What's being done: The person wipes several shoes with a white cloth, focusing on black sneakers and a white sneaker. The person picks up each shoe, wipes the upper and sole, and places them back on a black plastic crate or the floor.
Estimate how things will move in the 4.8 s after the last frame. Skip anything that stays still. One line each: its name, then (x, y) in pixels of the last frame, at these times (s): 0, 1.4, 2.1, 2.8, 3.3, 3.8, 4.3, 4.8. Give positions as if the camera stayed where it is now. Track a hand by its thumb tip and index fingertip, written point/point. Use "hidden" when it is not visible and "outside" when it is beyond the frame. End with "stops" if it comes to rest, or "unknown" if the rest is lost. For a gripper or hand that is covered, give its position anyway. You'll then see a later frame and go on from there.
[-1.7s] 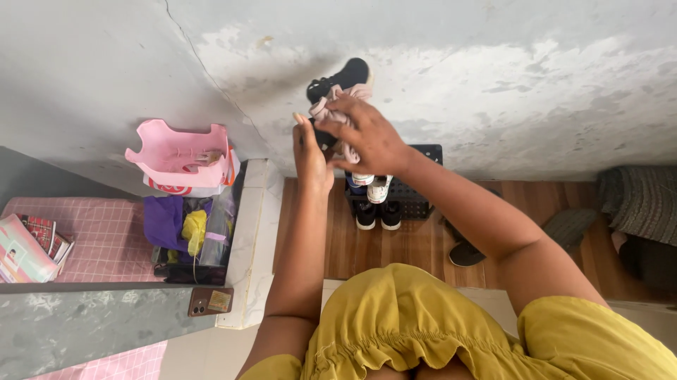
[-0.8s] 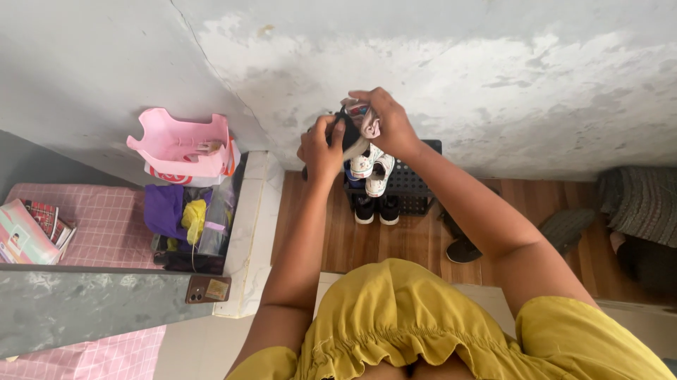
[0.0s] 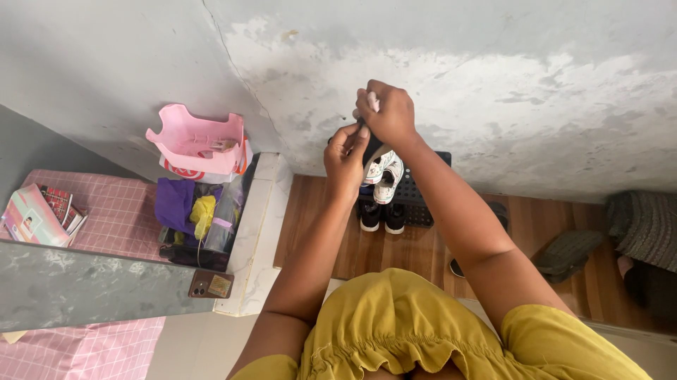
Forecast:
black sneaker with white sole: (368, 146) (397, 146) (356, 125) (384, 115) (398, 122) (357, 85) (391, 98) (401, 125)
pinkish-white cloth: (372, 102) (428, 84) (363, 154) (406, 108) (422, 105) (393, 116) (455, 82) (424, 81)
left hand: (366, 130)/(366, 127) (397, 144)/(393, 130) (335, 111)/(345, 111) (335, 104)/(332, 85) (373, 117)/(403, 126) (377, 132)/(335, 103) (376, 140)/(356, 102) (377, 146)/(377, 110)
right hand: (359, 90)/(369, 105) (429, 62)/(423, 67) (355, 167)/(360, 158) (392, 96)/(391, 99) (435, 100)/(422, 113) (386, 122)/(397, 93) (475, 66)/(467, 60) (410, 73)/(417, 67)

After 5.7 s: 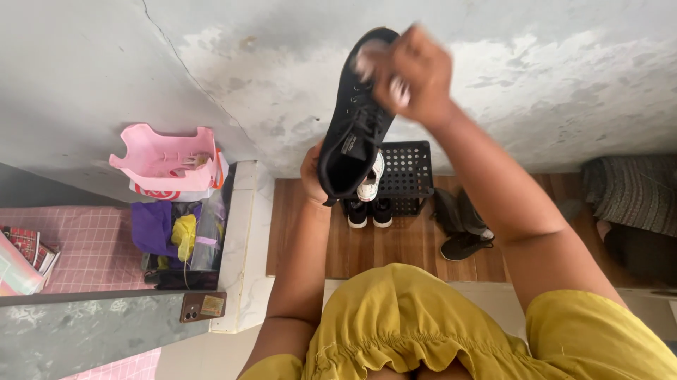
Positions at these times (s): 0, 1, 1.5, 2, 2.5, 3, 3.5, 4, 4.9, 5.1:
black sneaker with white sole: (358, 114) (353, 107) (352, 105) (352, 110) (353, 113) (355, 113) (349, 113) (328, 104) (320, 94) (326, 93)
pinkish-white cloth: (381, 72) (386, 86) (404, 92) (374, 116) (387, 113) (395, 125) (381, 125) (398, 128) (366, 133) (349, 115)
left hand: (318, 143)/(343, 132) (313, 138)/(337, 131) (309, 133)/(334, 125) (308, 140)/(337, 117) (310, 145)/(340, 119) (308, 144)/(331, 136) (301, 143)/(328, 131) (292, 148)/(304, 133) (289, 135)/(314, 108) (293, 134)/(312, 97)
right hand: (379, 63)/(370, 55) (389, 87)/(375, 74) (404, 72)/(388, 80) (379, 120)/(364, 114) (389, 121)/(371, 113) (394, 124)/(379, 113) (385, 125)/(368, 112) (405, 114)/(386, 120) (335, 142)/(354, 120) (351, 122)/(336, 104)

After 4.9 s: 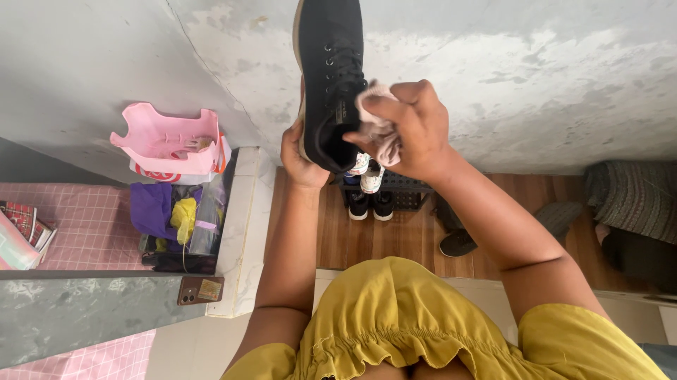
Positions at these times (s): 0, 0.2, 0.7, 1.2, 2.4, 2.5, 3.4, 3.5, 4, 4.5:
black sneaker with white sole: (330, 80) (336, 79) (335, 78) (341, 79) (331, 74) (342, 83) (360, 102) (362, 102) (355, 106) (354, 92)
pinkish-white cloth: (379, 122) (362, 103) (386, 94) (396, 87) (425, 62) (409, 39) (391, 79) (392, 77) (387, 80) (394, 69)
left hand: (296, 121)/(323, 95) (300, 120)/(321, 83) (313, 125)/(311, 76) (319, 129)/(318, 85) (319, 133)/(327, 108) (302, 119)/(334, 107) (318, 137)/(343, 127) (314, 129)/(343, 128) (314, 132)/(342, 120) (308, 129)/(331, 119)
right hand: (346, 131)/(368, 108) (363, 111)/(349, 90) (375, 99)/(388, 76) (372, 74)/(384, 76) (419, 66)/(423, 45) (425, 29)/(404, 13) (399, 94)/(381, 79) (399, 95)/(381, 80) (392, 97)/(381, 87) (404, 76)/(388, 67)

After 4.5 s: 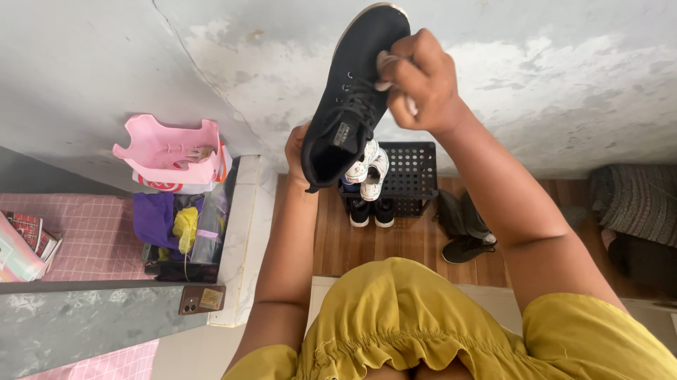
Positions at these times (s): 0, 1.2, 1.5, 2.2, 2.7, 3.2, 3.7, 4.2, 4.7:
black sneaker with white sole: (353, 97) (357, 85) (355, 84) (354, 85) (329, 67) (353, 79) (369, 68) (330, 37) (359, 41)
pinkish-white cloth: (391, 74) (379, 78) (379, 82) (434, 66) (352, 63) (433, 61) (371, 85) (342, 64) (399, 55)
left hand: (310, 133)/(332, 124) (316, 118)/(331, 110) (317, 124)/(330, 111) (305, 114)/(330, 117) (298, 108)/(322, 78) (330, 118)/(322, 77) (352, 115)/(354, 95) (313, 68)/(308, 32) (326, 70)/(357, 67)
right hand: (402, 81)/(386, 72) (385, 98)/(362, 85) (380, 102)/(372, 97) (454, 54)/(430, 48) (353, 117)/(349, 57) (402, 74)/(411, 69) (367, 112)/(358, 64) (349, 96)/(343, 72) (394, 78)/(382, 76)

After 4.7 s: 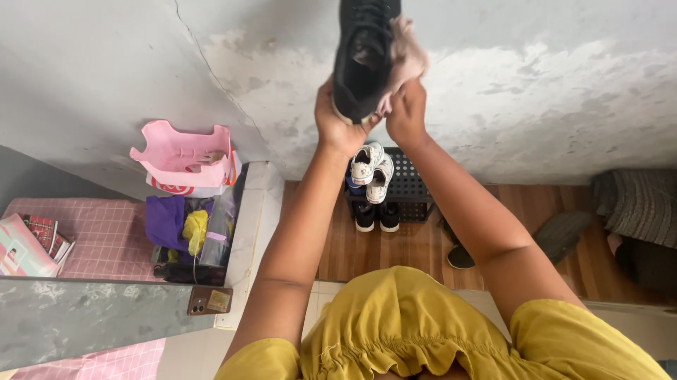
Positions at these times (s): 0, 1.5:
black sneaker with white sole: (364, 49) (381, 95)
pinkish-white cloth: (403, 61) (399, 24)
left hand: (331, 77)/(362, 74) (370, 106)/(367, 72)
right hand: (398, 84)/(386, 82) (396, 49)/(406, 23)

